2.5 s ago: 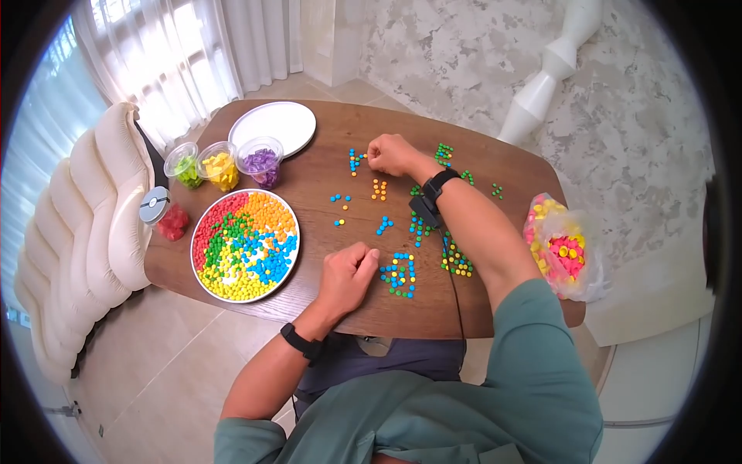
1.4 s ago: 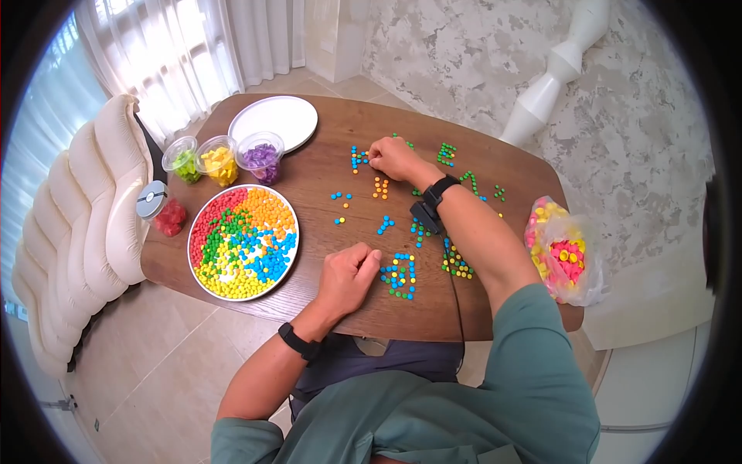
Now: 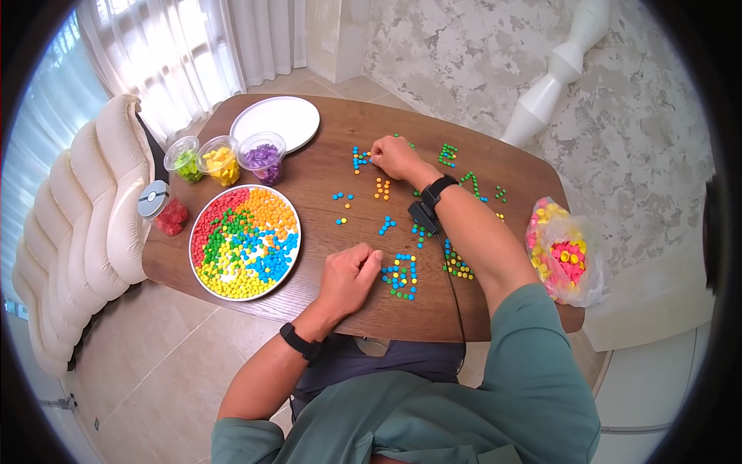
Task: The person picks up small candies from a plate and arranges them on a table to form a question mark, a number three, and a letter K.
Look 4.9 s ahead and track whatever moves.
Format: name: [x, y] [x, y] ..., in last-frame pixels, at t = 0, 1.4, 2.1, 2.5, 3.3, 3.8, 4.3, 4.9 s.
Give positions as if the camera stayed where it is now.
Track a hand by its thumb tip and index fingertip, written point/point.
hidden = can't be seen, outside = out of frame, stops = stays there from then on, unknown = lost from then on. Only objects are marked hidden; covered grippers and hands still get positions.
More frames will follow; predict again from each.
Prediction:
right hand: [374, 158]/[375, 160] [343, 157]/[341, 156] [358, 142]/[357, 143] [356, 143]/[355, 143] [368, 152]/[367, 149] stops

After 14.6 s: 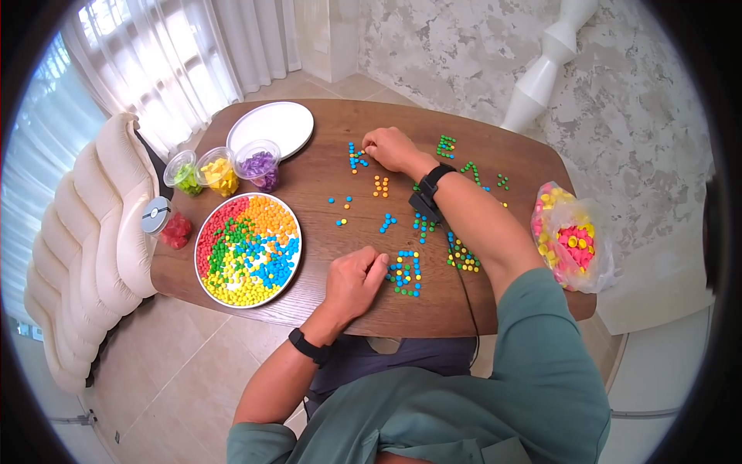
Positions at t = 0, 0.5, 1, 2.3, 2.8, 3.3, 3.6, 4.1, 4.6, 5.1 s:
right hand: [367, 150]/[366, 149] [365, 151]/[363, 152] [365, 164]/[368, 162] [374, 156]/[370, 157] [373, 155]/[368, 155] [366, 152]/[356, 151] [368, 150]/[357, 149] [381, 147]/[381, 150] [378, 166]/[375, 167] [444, 227]/[441, 221]

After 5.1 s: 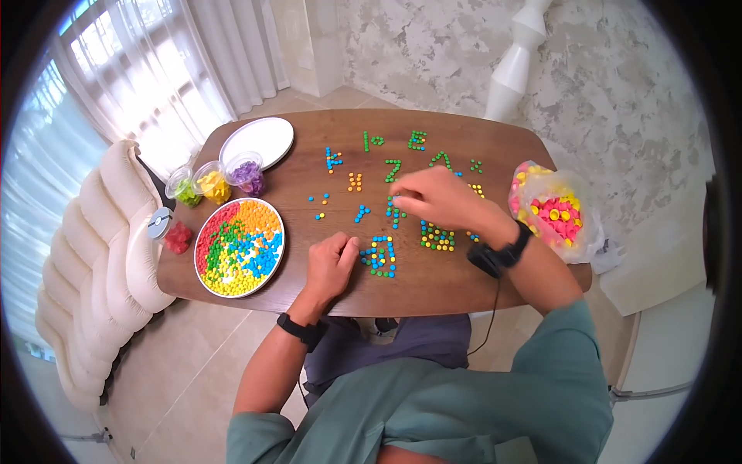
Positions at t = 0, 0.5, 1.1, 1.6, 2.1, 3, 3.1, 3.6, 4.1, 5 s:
left hand: [356, 240]/[347, 252] [360, 243]/[350, 251] [339, 212]/[332, 209] [339, 195]/[330, 172] [340, 192]/[331, 170] [337, 190]/[325, 171] [337, 190]/[325, 171] [336, 186]/[329, 172] [325, 165]/[324, 190] [312, 172]/[316, 192]
right hand: [401, 204]/[400, 201] [500, 269]/[499, 267] [495, 275]/[496, 272] stops

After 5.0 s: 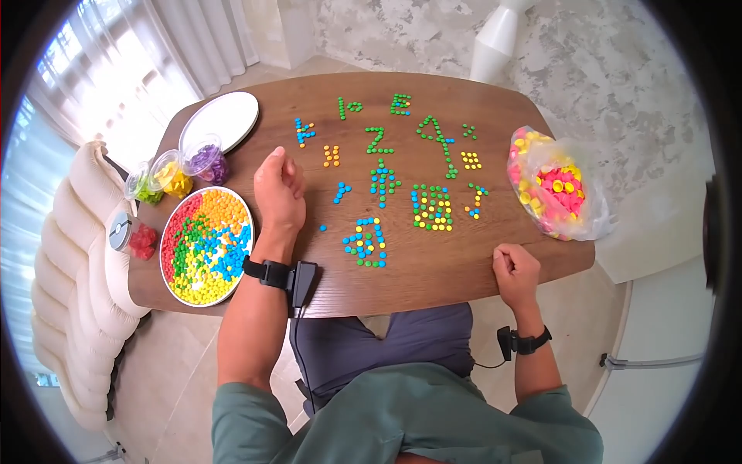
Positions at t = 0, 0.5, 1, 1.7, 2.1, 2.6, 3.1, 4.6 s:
left hand: [278, 149]/[285, 173] [279, 150]/[281, 176] [276, 152]/[279, 177] [273, 153]/[278, 177] [274, 153]/[277, 178] [272, 153]/[277, 177] [288, 159]/[291, 153] [290, 157]/[291, 158]
right hand: [498, 253]/[498, 251] [498, 254]/[498, 253] [497, 254]/[498, 254] [501, 125]/[504, 144] [506, 135]/[505, 153] [524, 131]/[513, 139] [525, 132]/[510, 136] unknown

